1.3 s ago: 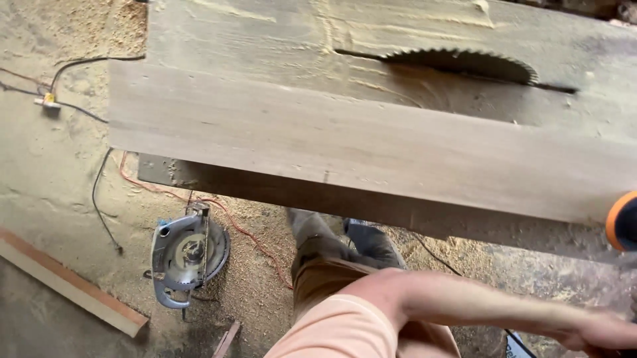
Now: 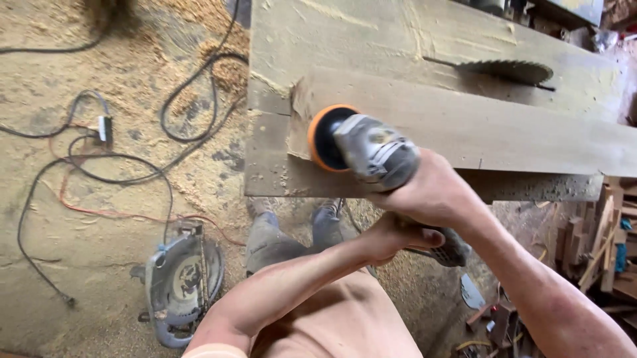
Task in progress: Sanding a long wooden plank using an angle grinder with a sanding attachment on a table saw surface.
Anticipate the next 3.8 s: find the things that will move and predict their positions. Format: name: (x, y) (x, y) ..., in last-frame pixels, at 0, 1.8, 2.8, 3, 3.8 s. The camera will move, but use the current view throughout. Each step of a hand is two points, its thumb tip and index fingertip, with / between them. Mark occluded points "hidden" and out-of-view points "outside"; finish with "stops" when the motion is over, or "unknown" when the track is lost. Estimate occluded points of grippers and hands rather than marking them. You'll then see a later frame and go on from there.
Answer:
angle grinder with orange sanding pad: (388, 167) (575, 172) (369, 177) (458, 181) outside
left hand: (441, 237)/(441, 218) (595, 230)/(583, 232) (418, 242)/(414, 229) (490, 251)/(479, 241) outside/(462, 342)
right hand: (363, 200)/(377, 178) (546, 182)/(547, 179) (380, 208)/(389, 187) (447, 200)/(452, 192) (508, 355)/(490, 336)

